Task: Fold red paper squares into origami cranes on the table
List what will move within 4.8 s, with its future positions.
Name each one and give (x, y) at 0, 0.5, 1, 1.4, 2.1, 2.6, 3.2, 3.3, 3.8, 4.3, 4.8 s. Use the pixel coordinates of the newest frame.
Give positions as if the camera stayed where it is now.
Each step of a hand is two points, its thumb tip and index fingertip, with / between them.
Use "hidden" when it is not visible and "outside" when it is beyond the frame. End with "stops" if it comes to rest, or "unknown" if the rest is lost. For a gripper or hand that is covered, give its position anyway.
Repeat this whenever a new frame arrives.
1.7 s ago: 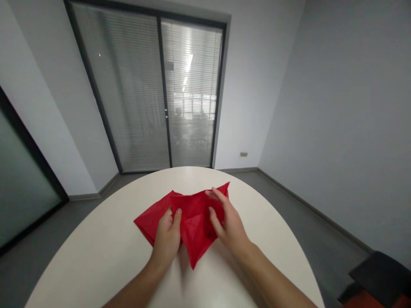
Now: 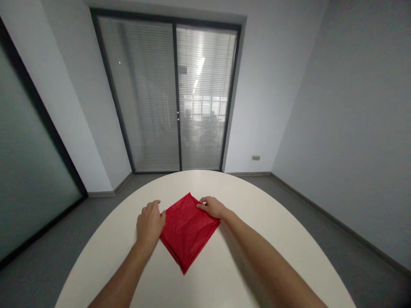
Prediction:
red paper square: (188, 228) (186, 228) (185, 227) (182, 229) (181, 227) (169, 215) (151, 209) stops
stack of red paper squares: (187, 234) (185, 234) (185, 232) (182, 233) (181, 231) (168, 219) (152, 212) stops
left hand: (162, 209)/(161, 204) (196, 231)/(190, 215) (199, 233)/(192, 214) (204, 248)/(200, 223) (203, 247)/(199, 225) (187, 223)/(187, 212) (196, 220)/(194, 207) (199, 224)/(197, 211) (200, 224)/(198, 212) (195, 218)/(194, 207) (171, 209)/(170, 204)
right hand: (197, 205)/(198, 207) (188, 213)/(185, 207) (208, 230)/(206, 212) (214, 231)/(207, 224) (219, 230)/(211, 231) (211, 238)/(206, 220) (214, 225)/(216, 207) (213, 227)/(215, 208) stops

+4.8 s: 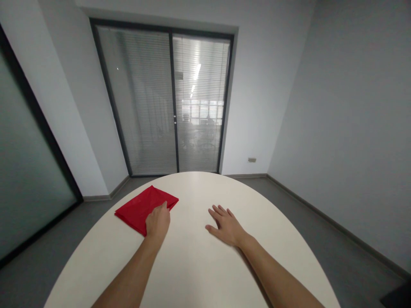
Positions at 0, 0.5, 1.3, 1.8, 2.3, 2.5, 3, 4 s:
red paper square: (146, 208) (147, 206) (194, 219) (207, 233) (207, 233) (208, 235) (209, 233) (208, 229)
left hand: (167, 209)/(165, 204) (165, 202)/(164, 202) (210, 229)/(212, 230) (210, 238)/(204, 217) (195, 223)/(190, 211) (204, 232)/(205, 216) (205, 234)/(203, 217) (196, 224)/(196, 211)

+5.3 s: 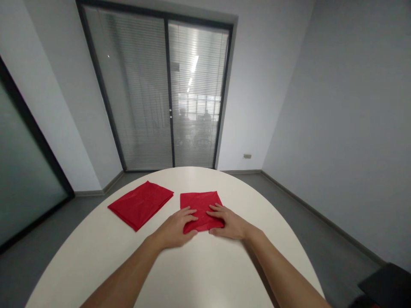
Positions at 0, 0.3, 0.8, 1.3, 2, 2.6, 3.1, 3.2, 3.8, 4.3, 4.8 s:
left hand: (196, 231)/(199, 218) (191, 234)/(197, 221) (187, 223)/(191, 216) (184, 210)/(186, 203) (184, 209)/(181, 196) (187, 208)/(183, 197) (195, 220)/(196, 207) (192, 219)/(194, 207) (193, 222)/(198, 210) (199, 227)/(203, 213) (199, 220)/(198, 209)
right hand: (210, 234)/(207, 211) (213, 229)/(210, 213) (220, 216)/(216, 217) (221, 207)/(221, 214) (222, 203)/(222, 205) (222, 204)/(221, 206) (214, 210)/(219, 197) (210, 216)/(217, 195) (217, 210)/(213, 205) (210, 217)/(204, 206) (215, 207)/(208, 201)

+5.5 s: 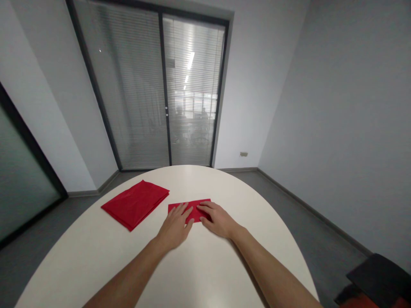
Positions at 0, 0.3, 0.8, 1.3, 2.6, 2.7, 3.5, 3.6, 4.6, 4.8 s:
left hand: (192, 219)/(192, 207) (180, 214)/(177, 203) (192, 222)/(190, 207) (191, 220)/(191, 207) (190, 220)/(192, 213) (190, 221)/(192, 213) (191, 218)/(193, 220) (190, 217)/(193, 220) (185, 217)/(191, 209) (185, 214)/(190, 207)
right hand: (202, 218)/(197, 207) (204, 217)/(201, 206) (201, 222)/(198, 208) (201, 222)/(196, 213) (205, 227)/(198, 213) (206, 225)/(199, 213) (202, 225)/(198, 215) (203, 221)/(199, 216) (206, 211)/(198, 203) (206, 211)/(198, 203)

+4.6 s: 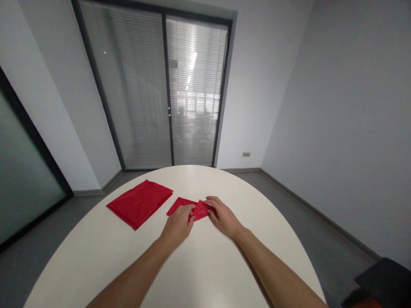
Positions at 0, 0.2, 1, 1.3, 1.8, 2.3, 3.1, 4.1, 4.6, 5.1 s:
red paper square: (194, 209) (194, 208) (195, 207) (201, 206) (198, 212) (200, 224) (197, 210) (205, 207) stops
left hand: (191, 217)/(196, 209) (190, 214)/(195, 207) (191, 209)/(195, 209) (190, 206)/(191, 201) (189, 200)/(186, 201) (188, 208)/(189, 215) (187, 214)/(190, 209) (194, 221)/(199, 213) (198, 216)/(198, 216) (192, 212)/(193, 204)
right hand: (211, 211)/(203, 203) (211, 211)/(203, 203) (209, 210)/(204, 201) (212, 201)/(209, 200) (214, 198)/(214, 198) (207, 211)/(206, 208) (205, 234)/(199, 214) (214, 217)/(205, 211) (206, 217)/(203, 217) (208, 214)/(204, 204)

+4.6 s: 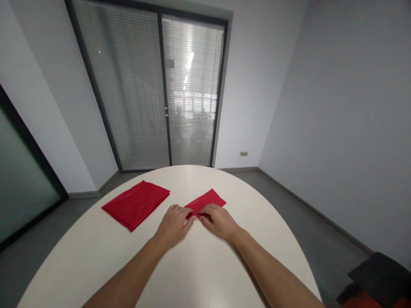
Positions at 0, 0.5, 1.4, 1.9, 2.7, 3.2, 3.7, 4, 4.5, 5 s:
red paper square: (204, 203) (203, 206) (206, 206) (204, 209) (202, 210) (206, 220) (203, 216) stops
left hand: (194, 216)/(195, 216) (188, 212)/(189, 204) (196, 219)/(201, 212) (194, 220)/(198, 213) (187, 207)/(189, 201) (188, 214)/(189, 210) (194, 219)/(198, 207) (198, 226)/(200, 211) stops
right hand: (202, 217)/(199, 216) (204, 214)/(200, 204) (204, 218)/(198, 215) (207, 220)/(205, 223) (212, 203)/(210, 204) (214, 209)/(211, 206) (199, 224)/(192, 213) (205, 220)/(205, 205) (207, 218)/(212, 202) (211, 214)/(215, 200)

